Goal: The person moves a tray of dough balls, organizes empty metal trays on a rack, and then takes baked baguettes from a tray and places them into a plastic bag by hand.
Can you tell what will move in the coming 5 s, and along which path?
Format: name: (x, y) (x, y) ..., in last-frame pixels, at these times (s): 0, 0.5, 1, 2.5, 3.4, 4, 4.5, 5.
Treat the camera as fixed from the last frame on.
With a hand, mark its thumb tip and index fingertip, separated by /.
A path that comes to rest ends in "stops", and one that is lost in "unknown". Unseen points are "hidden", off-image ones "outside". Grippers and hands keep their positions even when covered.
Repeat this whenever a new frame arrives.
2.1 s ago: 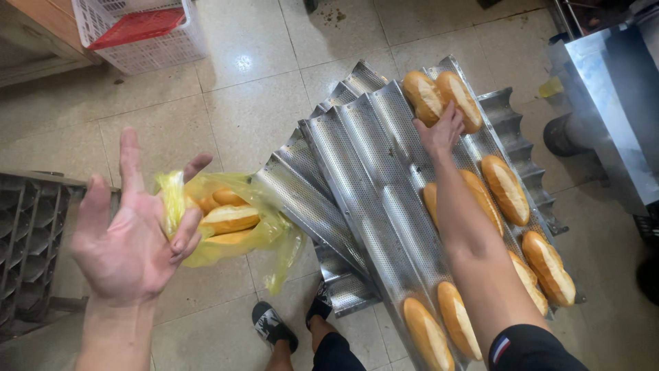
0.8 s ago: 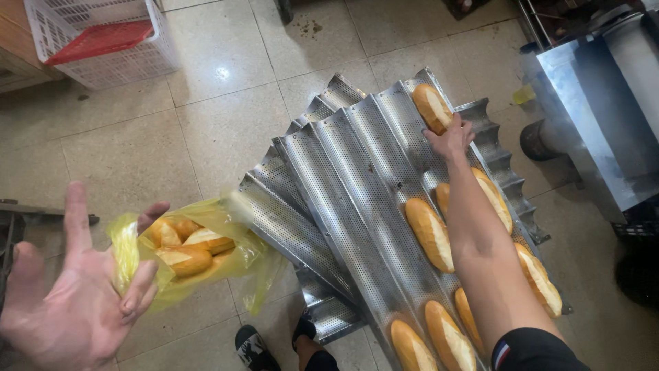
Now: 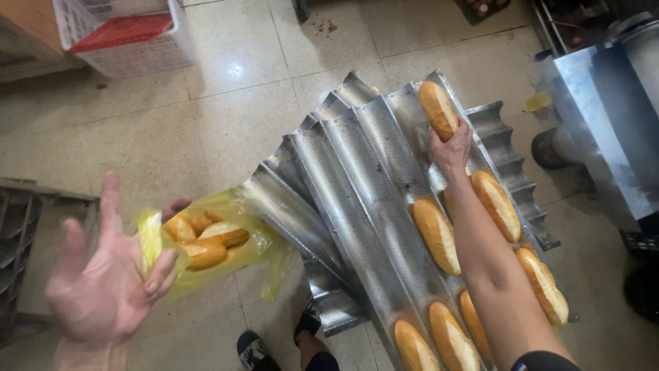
yellow plastic bag: (211, 245) (157, 354) outside (393, 237) (429, 270) (460, 267) (506, 300) (500, 290)
baked baguette: (438, 109) (182, 290) hidden hidden hidden hidden hidden hidden
baked baguette: (437, 236) (437, 236) (435, 233) (492, 231) hidden hidden hidden hidden
baked baguette: (448, 201) (448, 201) (448, 201) hidden (466, 237) (521, 238) (434, 303) (434, 303)
baked baguette: (496, 205) (496, 205) (496, 205) (496, 205) (496, 205) (496, 205) (486, 213) (468, 204)
left hand: (63, 221)/(106, 174) (21, 351)/(65, 249) outside (299, 247)/(279, 215) (376, 227)/(299, 116) (455, 213)/(349, 117) (490, 246)/(429, 148) (463, 243)/(428, 171)
right hand: (425, 133)/(455, 118) (217, 284)/(228, 242) (405, 253)/(442, 241) (464, 252)/(501, 243) (442, 248)/(475, 234) (455, 250)/(475, 217) (475, 212)/(495, 205) (455, 231)/(491, 220)

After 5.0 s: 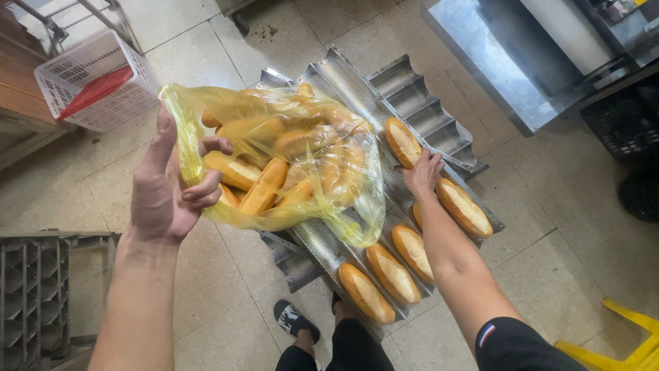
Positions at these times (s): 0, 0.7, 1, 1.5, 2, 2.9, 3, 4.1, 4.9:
yellow plastic bag: (280, 160) (303, 181) (310, 185) (323, 175) (320, 179) (309, 194) (302, 191) (304, 203) (285, 210)
baked baguette: (404, 142) (318, 152) hidden hidden hidden hidden hidden hidden hidden
baked baguette: (463, 207) (463, 207) (470, 198) (468, 203) (472, 206) (272, 210) (272, 210) hidden hidden
baked baguette: (418, 214) (418, 214) (418, 214) (418, 214) (418, 214) (418, 214) (438, 218) (287, 149) hidden
left hand: (163, 116)/(201, 97) (209, 118)/(240, 80) (215, 139)/(248, 96) (245, 140)/(261, 107) (243, 144)/(253, 105) (208, 143)/(237, 98) (195, 150)/(222, 101) (207, 134)/(250, 94) (165, 165)/(214, 111)
right hand: (397, 169)/(425, 149) (337, 168)/(344, 138) (469, 212)/(499, 194) (461, 225)/(492, 209) (451, 242)/(488, 206) (403, 183)/(414, 168) (428, 198)/(445, 184) (303, 160)/(323, 138) (399, 274)/(442, 248)

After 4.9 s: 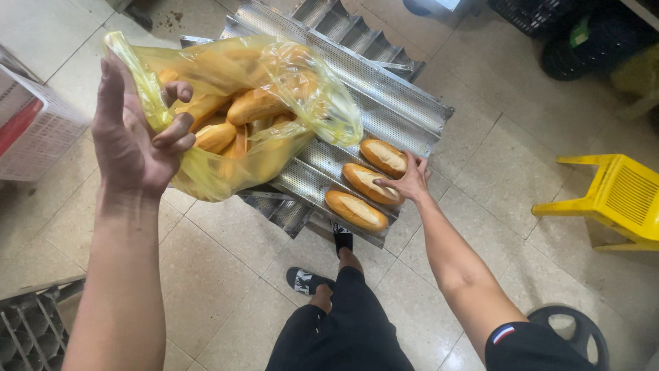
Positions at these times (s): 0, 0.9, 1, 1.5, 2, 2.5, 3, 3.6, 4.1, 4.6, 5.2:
yellow plastic bag: (242, 111) (238, 110) (236, 110) (231, 123) (240, 116) (248, 115) (233, 115) (240, 116) (224, 117) (210, 116) (93, 277)
baked baguette: (384, 157) (381, 156) (383, 147) (248, 125) hidden hidden hidden hidden hidden hidden hidden
baked baguette: (371, 183) (371, 183) (371, 183) (371, 183) (365, 186) (355, 177) (184, 148) (184, 148) hidden hidden hidden
baked baguette: (356, 210) (356, 210) (356, 210) (356, 210) (356, 210) (356, 210) (356, 210) (346, 202) (307, 130) hidden hidden
left hand: (107, 65)/(138, 37) (103, 64)/(148, 39) (100, 67)/(143, 41) (101, 74)/(149, 49) (118, 80)/(163, 45) (100, 79)/(165, 61) (101, 77)/(130, 46) (89, 83)/(151, 54) (111, 81)/(138, 53) outside outside
right hand: (377, 186)/(405, 151) (385, 177)/(402, 151) (384, 163)/(405, 142) (321, 137)/(330, 112) (359, 219)/(387, 178) (373, 188)/(384, 175) (301, 131)/(301, 112) (347, 234)/(363, 197) (308, 172)/(329, 120) (289, 99)/(293, 74) outside

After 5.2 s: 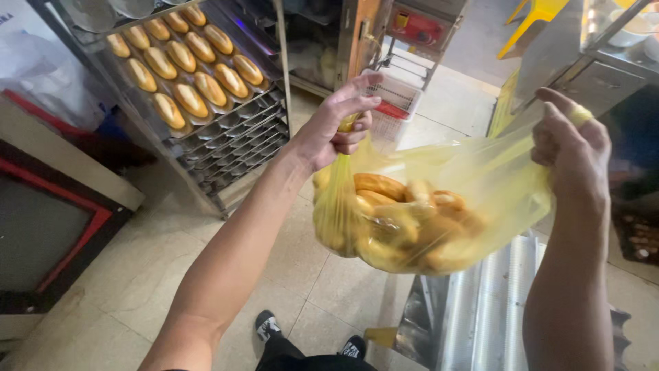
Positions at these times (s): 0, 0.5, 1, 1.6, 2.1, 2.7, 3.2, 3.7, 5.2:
yellow plastic bag: (417, 211) (310, 210) (313, 228) (318, 224) (318, 224) (318, 224) (318, 224) (318, 224) (310, 217)
perforated metal baguette tray: (185, 67) (185, 67) (185, 67) (185, 67) (119, 34) (283, 158) (445, 257) (507, 308) (518, 336)
baked baguette: (141, 74) (141, 74) (141, 74) (141, 74) (141, 74) (141, 74) (141, 74) (141, 74) (457, 312)
baked baguette: (160, 63) (160, 63) (160, 63) (160, 63) (160, 63) (160, 63) (160, 63) (160, 63) (471, 294)
left hand: (376, 102)/(385, 79) (261, 196)/(251, 179) (281, 235)/(259, 218) (239, 191)/(238, 188) (155, 166)/(166, 168) (243, 183)/(252, 193) (376, 224)/(376, 233) (441, 269)/(432, 271) (302, 200)/(301, 208)
right hand: (545, 113)/(540, 97) (370, 165)/(376, 168) (355, 203)/(358, 193) (248, 134)/(251, 134) (235, 120)/(238, 122) (402, 253)/(396, 261) outside outside (473, 324)/(480, 326)

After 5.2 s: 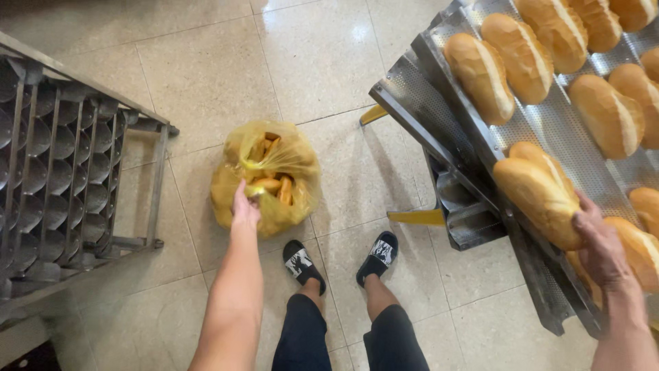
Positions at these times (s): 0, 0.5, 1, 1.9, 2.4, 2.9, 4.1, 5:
yellow plastic bag: (266, 177) (282, 170) (301, 188) (498, 140) (510, 130) (510, 123) (518, 127) (510, 97)
baked baguette: (535, 201) (501, 202) (374, 171) hidden hidden hidden hidden hidden
baked baguette: (544, 167) (537, 177) (373, 129) hidden hidden hidden hidden hidden
baked baguette: (479, 77) (479, 77) (479, 77) (469, 94) (471, 89) (476, 92) hidden hidden
baked baguette: (517, 57) (517, 57) (517, 57) (527, 78) (531, 77) (534, 71) hidden hidden
baked baguette: (552, 31) (552, 31) (552, 31) (552, 31) (552, 31) (552, 31) (543, 33) (541, 47)
baked baguette: (594, 19) (594, 19) (594, 19) (594, 19) (594, 19) (594, 19) (588, 20) (570, 17)
left hand: (241, 173)/(249, 180) (246, 160)/(242, 155) (262, 97)/(301, 117) unknown
right hand: (580, 216)/(570, 198) (531, 223)/(536, 209) (474, 183)/(442, 172) (468, 121)/(509, 102) (469, 122)/(506, 98) (488, 129)/(510, 98) (538, 53)/(575, 34) (556, 73)/(563, 51)

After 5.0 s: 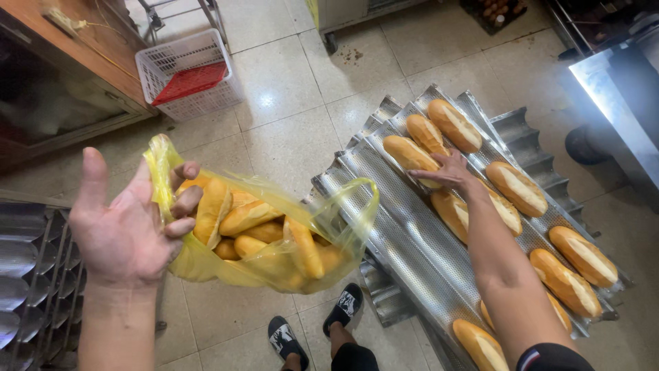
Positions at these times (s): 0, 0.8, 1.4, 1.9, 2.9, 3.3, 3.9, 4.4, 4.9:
yellow plastic bag: (263, 232) (265, 256) (241, 270) outside (450, 201) (441, 212) (439, 220) (385, 198) (360, 182)
baked baguette: (451, 212) (451, 212) (474, 212) (443, 226) (462, 218) (528, 209) (397, 196) stops
baked baguette: (500, 209) (500, 209) (500, 209) (500, 209) (479, 193) (544, 181) hidden hidden hidden
baked baguette: (516, 188) (516, 188) (516, 188) (516, 188) (516, 188) (516, 188) (516, 188) (500, 187) (448, 105)
left hand: (80, 152)/(178, 145) (89, 173)/(196, 153) (15, 235)/(139, 213) outside (193, 127)/(279, 83) (274, 138)/(309, 107) (243, 167)/(292, 112) (189, 142)/(219, 156) (139, 154)/(151, 169)
right hand: (414, 178)/(431, 157) (314, 208)/(309, 190) (458, 230)/(500, 219) (427, 237)/(462, 226) (461, 234)/(472, 208) (524, 231)/(533, 193) (518, 160)/(496, 151) (493, 210)/(523, 189) (452, 135)/(460, 122)

